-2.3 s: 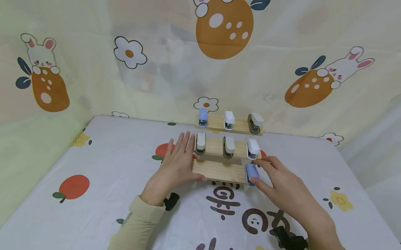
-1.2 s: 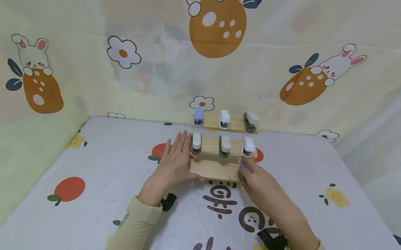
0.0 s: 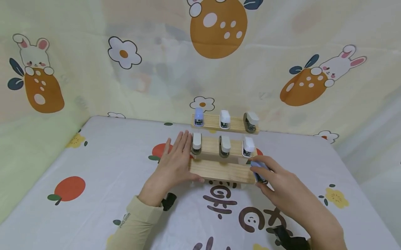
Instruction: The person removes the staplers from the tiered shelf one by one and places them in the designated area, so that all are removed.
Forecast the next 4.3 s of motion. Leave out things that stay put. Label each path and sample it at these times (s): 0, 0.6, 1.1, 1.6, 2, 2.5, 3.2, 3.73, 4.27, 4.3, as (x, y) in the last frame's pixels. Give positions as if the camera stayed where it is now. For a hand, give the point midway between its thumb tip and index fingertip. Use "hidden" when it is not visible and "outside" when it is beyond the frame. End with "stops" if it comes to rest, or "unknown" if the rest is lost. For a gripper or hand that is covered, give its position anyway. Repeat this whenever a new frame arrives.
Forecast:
blue mini stapler: (259, 172) (272, 162) (272, 155) (270, 154) (268, 158) (266, 162) (265, 165) stops
right hand: (257, 175) (269, 166) (271, 158) (269, 154) (266, 158) (265, 162) (263, 165) (262, 165) (262, 162) (263, 161)

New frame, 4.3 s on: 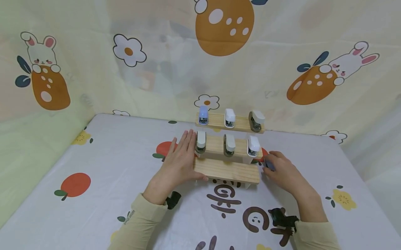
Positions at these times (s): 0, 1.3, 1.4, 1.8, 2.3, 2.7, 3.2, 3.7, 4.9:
white mini stapler: (253, 145) (252, 146) (252, 146) (252, 147) (253, 148) (256, 149) (263, 150) (274, 150) (290, 158)
right hand: (268, 161) (255, 145) (253, 146) (252, 147) (253, 147) (256, 148) (263, 149) (272, 149) (286, 158)

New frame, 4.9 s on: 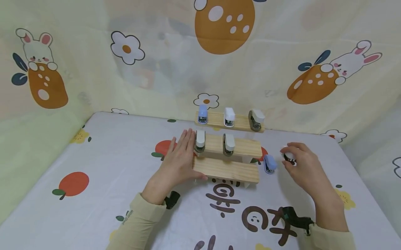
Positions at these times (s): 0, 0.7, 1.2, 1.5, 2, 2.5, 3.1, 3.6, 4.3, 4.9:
white mini stapler: (289, 158) (295, 162) (293, 166) stops
right hand: (286, 157) (291, 161) (292, 165) (292, 167) (290, 170) (292, 156) (275, 146) (253, 143) (234, 146) (228, 146)

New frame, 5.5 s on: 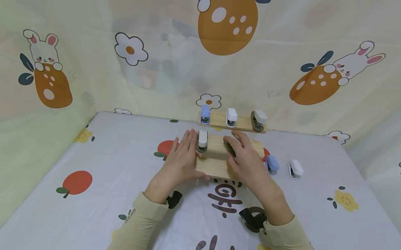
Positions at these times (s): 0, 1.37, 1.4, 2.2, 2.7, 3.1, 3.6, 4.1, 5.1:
grey and cream mini stapler: (230, 147) (250, 148) (250, 148) (266, 150) (281, 151) (289, 150) (301, 150) (312, 154) (322, 162)
right hand: (232, 145) (251, 146) (251, 146) (266, 148) (280, 150) (289, 149) (301, 149) (312, 154) (319, 159)

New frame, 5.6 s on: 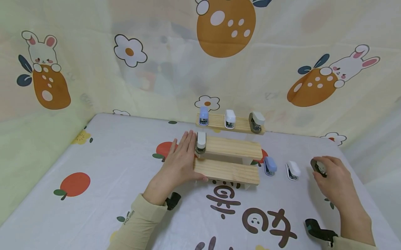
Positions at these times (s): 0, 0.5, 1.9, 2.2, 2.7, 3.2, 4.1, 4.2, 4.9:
grey and cream mini stapler: (319, 167) (318, 172) (315, 176) (315, 176) (316, 175) hidden hidden hidden (316, 176)
right hand: (317, 166) (317, 170) (318, 174) (319, 174) (319, 169) (310, 158) (276, 150) (272, 149) (242, 147)

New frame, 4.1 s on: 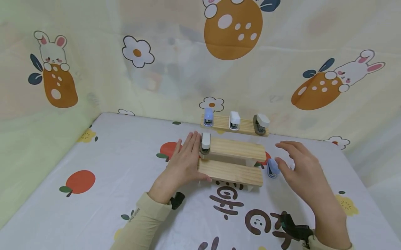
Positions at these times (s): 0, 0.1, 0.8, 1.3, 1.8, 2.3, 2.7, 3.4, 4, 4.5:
grey and cream mini stapler: (206, 143) (206, 143) (206, 143) (206, 143) (206, 143) (205, 145) (205, 145) (206, 145) (209, 146) (215, 147)
right hand: (280, 152) (276, 152) (246, 149) (229, 147) (216, 146) (208, 145) (207, 144) (210, 143) (212, 144) (218, 144)

